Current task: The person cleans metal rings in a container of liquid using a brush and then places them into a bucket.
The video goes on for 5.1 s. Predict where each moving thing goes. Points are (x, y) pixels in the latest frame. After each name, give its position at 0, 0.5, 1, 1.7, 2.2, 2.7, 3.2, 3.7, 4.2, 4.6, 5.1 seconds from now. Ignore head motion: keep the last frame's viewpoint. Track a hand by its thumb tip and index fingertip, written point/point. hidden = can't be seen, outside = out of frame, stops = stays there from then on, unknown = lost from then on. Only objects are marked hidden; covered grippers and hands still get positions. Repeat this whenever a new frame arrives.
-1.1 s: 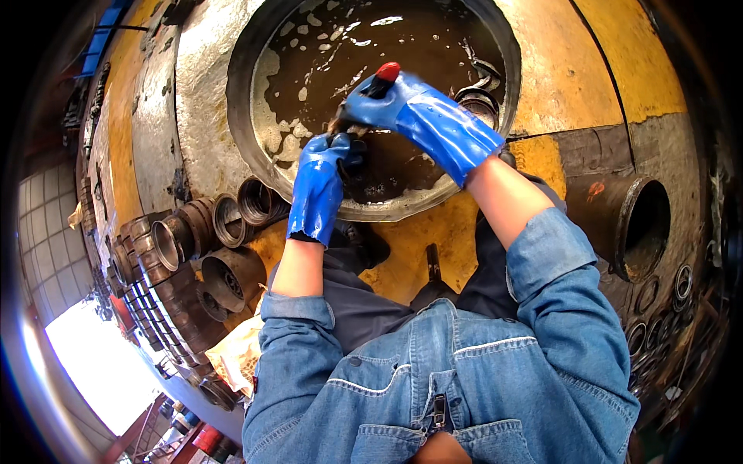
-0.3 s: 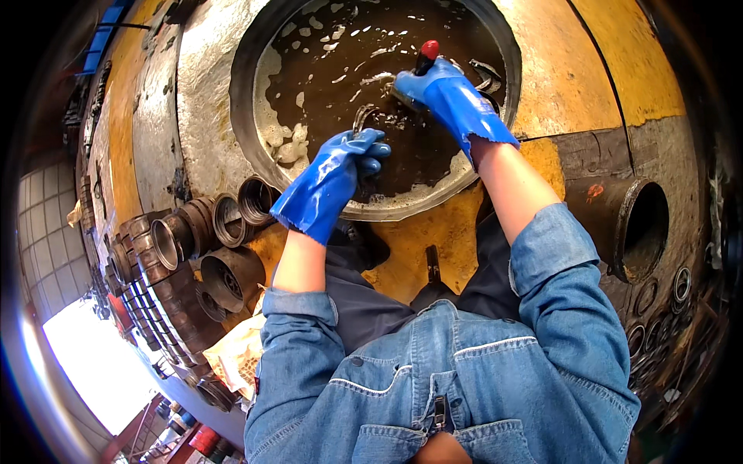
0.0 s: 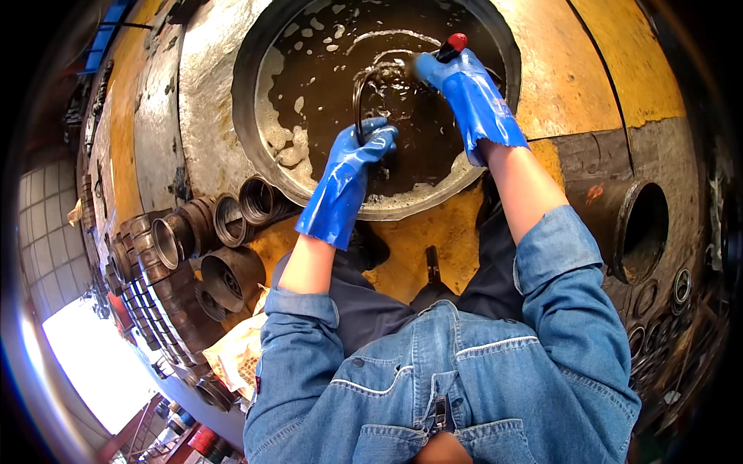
black brush with red-tipped handle: (433, 59) (368, 96) (380, 90) (435, 64) (389, 84) (385, 87) (427, 63) (359, 102) (362, 101) (409, 85) (431, 62)
bunch of thin dark metal rings: (376, 102) (354, 138) (358, 136) (368, 132) (358, 131) (355, 134) (361, 99) (350, 146) (352, 144) (368, 131) (370, 129)
left hand: (380, 128)/(382, 121) (348, 144)/(354, 133) (350, 145)/(355, 134) (362, 124)/(376, 124) (347, 142)/(352, 137) (352, 144)/(355, 136) (372, 122)/(376, 117) (350, 139)/(356, 130) (353, 143)/(359, 131) (368, 137)/(377, 138) (361, 121)/(375, 126)
right hand: (422, 61)/(434, 68) (359, 107)/(369, 108) (368, 101)/(377, 102) (417, 67)/(430, 77) (369, 92)/(380, 99) (375, 95)/(384, 100) (414, 68)/(426, 71) (340, 112)/(356, 111) (349, 110)/(362, 110) (398, 91)/(412, 91) (400, 71)/(410, 77)

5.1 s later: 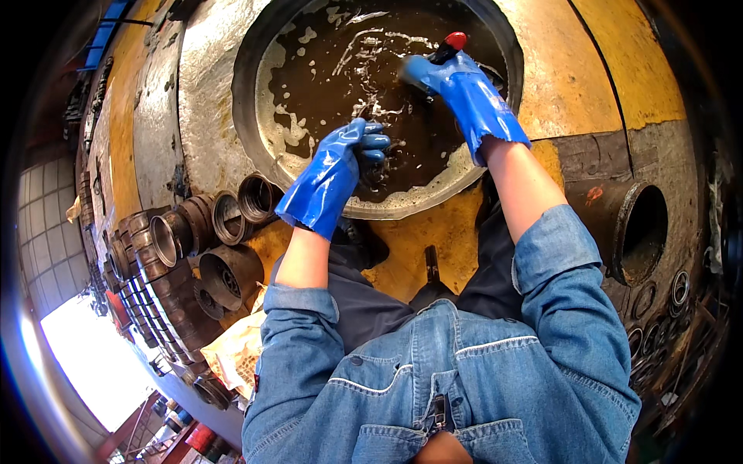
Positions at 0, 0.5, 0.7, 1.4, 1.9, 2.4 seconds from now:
black brush with red-tipped handle: (433, 61) (400, 83) (365, 101) (433, 59) (373, 97) (372, 98)
bunch of thin dark metal rings: (371, 128) (368, 126) (353, 148) (372, 102) (355, 146) (358, 142)
left hand: (362, 120)/(376, 125) (351, 142)/(355, 136) (349, 146)/(355, 136) (376, 128)/(379, 119) (357, 140)/(361, 132) (358, 143)/(362, 135)
right hand: (402, 70)/(412, 77) (379, 89)/(392, 91) (363, 101)/(375, 105) (418, 62)/(431, 68) (358, 100)/(369, 104) (353, 107)/(368, 107)

